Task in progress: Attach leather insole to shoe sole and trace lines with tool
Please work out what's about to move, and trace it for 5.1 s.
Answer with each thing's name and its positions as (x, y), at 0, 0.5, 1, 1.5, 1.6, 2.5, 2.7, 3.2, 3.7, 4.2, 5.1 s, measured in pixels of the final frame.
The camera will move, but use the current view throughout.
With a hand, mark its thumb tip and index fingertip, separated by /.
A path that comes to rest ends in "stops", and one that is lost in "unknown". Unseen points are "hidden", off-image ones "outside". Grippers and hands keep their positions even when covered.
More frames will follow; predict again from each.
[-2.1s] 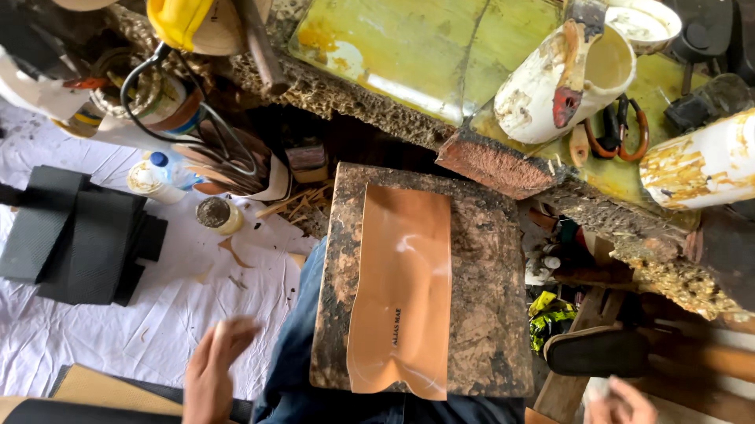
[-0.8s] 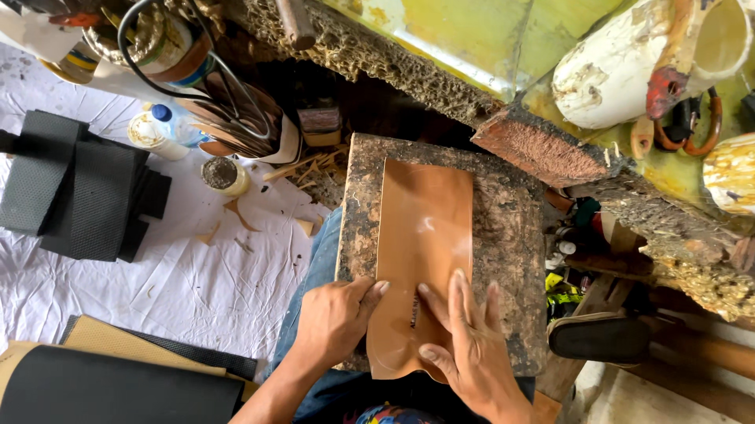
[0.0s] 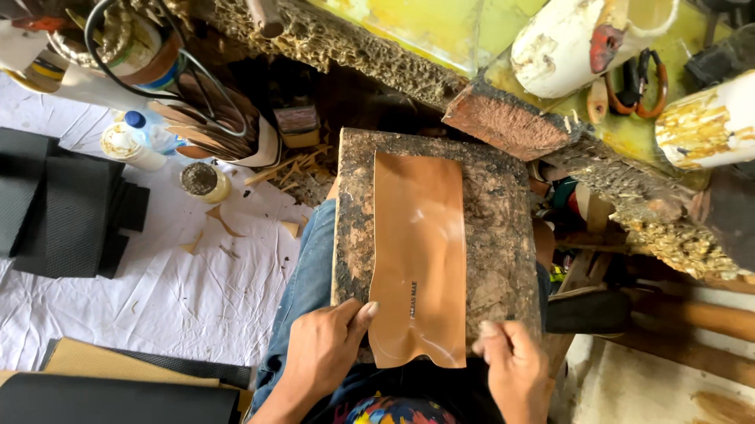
left hand: (373, 309)/(344, 335) (377, 309)/(357, 330) (382, 312)/(359, 333) (377, 310)/(351, 334) (373, 308)/(348, 333) (376, 308)/(354, 328) (373, 308)/(349, 331) (368, 303)/(339, 330) (309, 303)/(298, 269) (243, 323)/(259, 287) (299, 326)/(307, 306)
right hand: (489, 327)/(483, 339) (415, 340)/(449, 280) (402, 345)/(438, 281) (506, 321)/(540, 270) (486, 336)/(506, 286) (424, 344)/(432, 271) (502, 350)/(525, 279) (435, 367)/(461, 308) (413, 360)/(424, 321) (391, 356)/(399, 304) (429, 376)/(468, 287)

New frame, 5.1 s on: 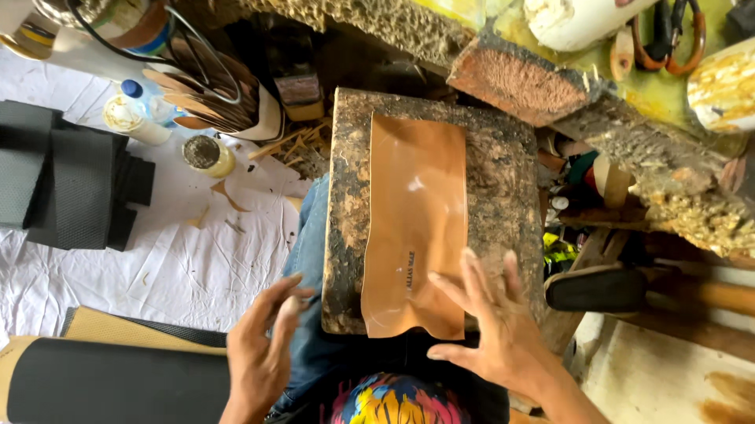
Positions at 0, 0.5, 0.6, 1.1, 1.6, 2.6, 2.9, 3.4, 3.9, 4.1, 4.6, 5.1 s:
left hand: (292, 301)/(301, 281) (381, 274)/(368, 278) (382, 274)/(365, 284) (374, 264)/(358, 284) (368, 263)/(352, 289) (354, 329)/(419, 292) (382, 301)/(415, 304) (373, 301)/(401, 296) (380, 298)/(403, 246) (374, 297)/(397, 239) (362, 284)/(372, 221) (343, 236)/(342, 221)
right hand: (425, 354)/(466, 263) (419, 361)/(429, 284) (415, 367)/(429, 285) (420, 374)/(421, 263) (430, 332)/(452, 231) (410, 318)/(409, 306) (407, 331)/(407, 321) (399, 347)/(408, 327) (416, 348)/(416, 300) (412, 358)/(419, 297) (410, 343)/(422, 267) (460, 236)/(466, 242)

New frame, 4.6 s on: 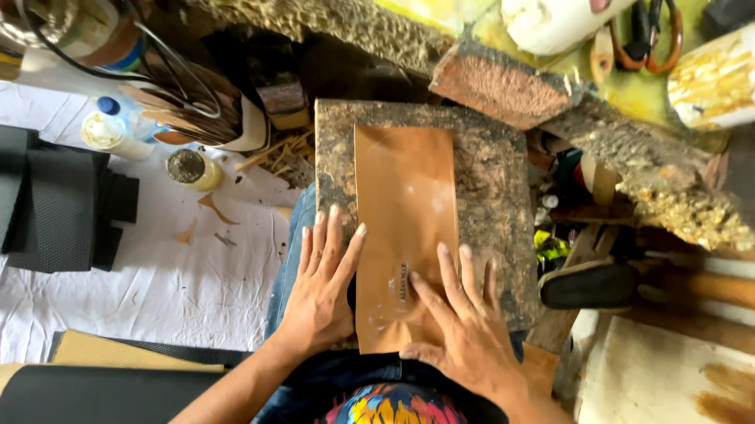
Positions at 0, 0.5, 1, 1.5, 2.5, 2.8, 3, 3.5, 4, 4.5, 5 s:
tan leather insole piece with black lettering: (406, 238) (405, 240) (403, 267) stops
left hand: (354, 294)/(360, 230) (332, 247)/(330, 232) (363, 270)/(360, 280) (358, 261)/(350, 284) (382, 314)/(341, 246) (378, 320)/(338, 248) (377, 316)/(341, 248) (377, 319)/(338, 253) (379, 311)/(333, 241) (377, 314)/(329, 241) (382, 313)/(339, 245)
right hand: (404, 353)/(414, 275) (451, 241)/(458, 246) (446, 258)/(450, 271) (458, 256)/(458, 258) (382, 337)/(404, 257) (371, 361)/(403, 275) (362, 353)/(402, 274) (369, 357)/(403, 270) (412, 266)/(442, 187) (436, 306)/(441, 230) (404, 275)/(455, 208)

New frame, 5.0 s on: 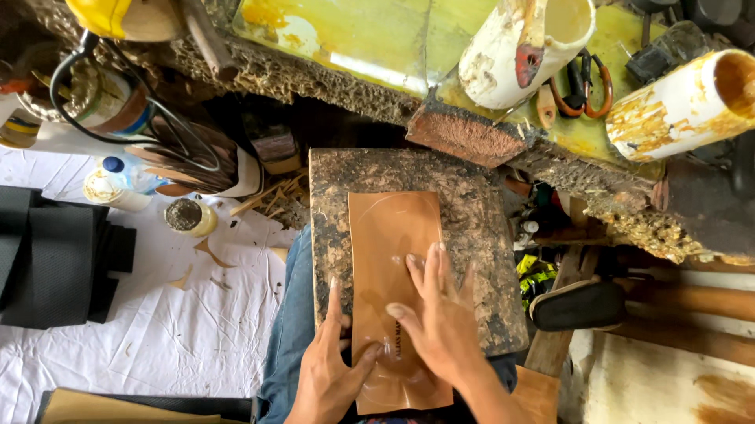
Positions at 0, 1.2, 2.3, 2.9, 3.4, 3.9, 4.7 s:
tan leather insole piece with black lettering: (398, 300) (391, 298) (389, 299) (389, 292) (388, 287) (390, 283) (397, 287)
left hand: (376, 347)/(332, 285) (453, 305)/(414, 250) (396, 258)/(406, 225) (386, 286)/(390, 239) (353, 250)/(295, 203) (367, 269)/(313, 212) (373, 273)/(319, 218)
right hand: (392, 309)/(434, 244) (433, 318)/(426, 316) (432, 315)/(425, 325) (433, 317)/(425, 328) (407, 264)/(397, 227) (375, 281)/(356, 242) (400, 246)/(390, 201)

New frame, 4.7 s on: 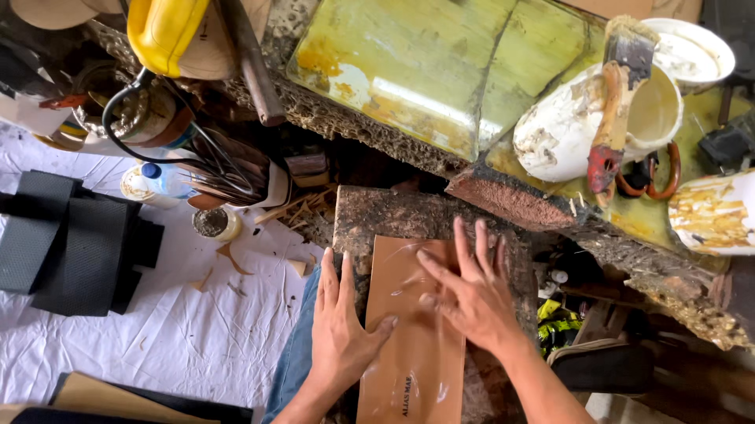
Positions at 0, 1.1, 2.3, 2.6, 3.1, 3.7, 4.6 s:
tan leather insole piece with black lettering: (415, 342) (416, 345) (411, 346) (412, 347) (413, 353) (416, 357) (410, 359)
right hand: (424, 300)/(419, 252) (428, 313)/(424, 261) (422, 308)/(418, 255) (399, 321)/(393, 266) (414, 298)/(407, 255) (423, 310)/(421, 273) (432, 322)/(427, 272)

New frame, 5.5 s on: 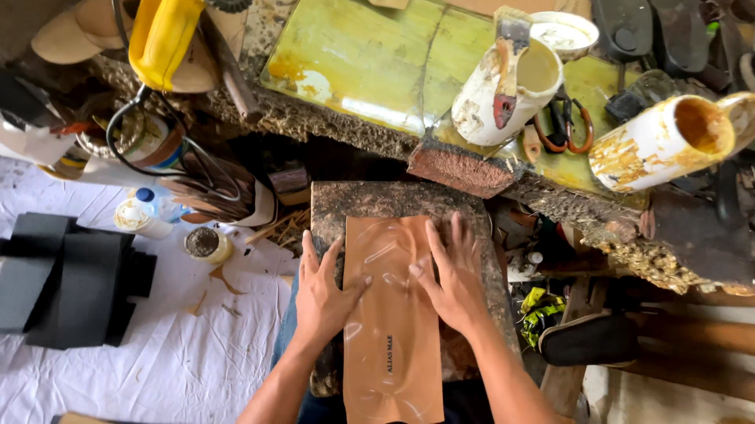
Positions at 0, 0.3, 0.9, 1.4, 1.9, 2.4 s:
left hand: (369, 283)/(339, 242) (364, 278)/(342, 241) (359, 275)/(341, 244) (357, 277)/(343, 247) (345, 296)/(327, 260) (365, 338)/(345, 291)
right hand: (411, 265)/(428, 224) (400, 309)/(398, 275) (378, 354)/(372, 306) (364, 307)/(364, 270) (438, 366)/(433, 321) (422, 421)/(409, 389)

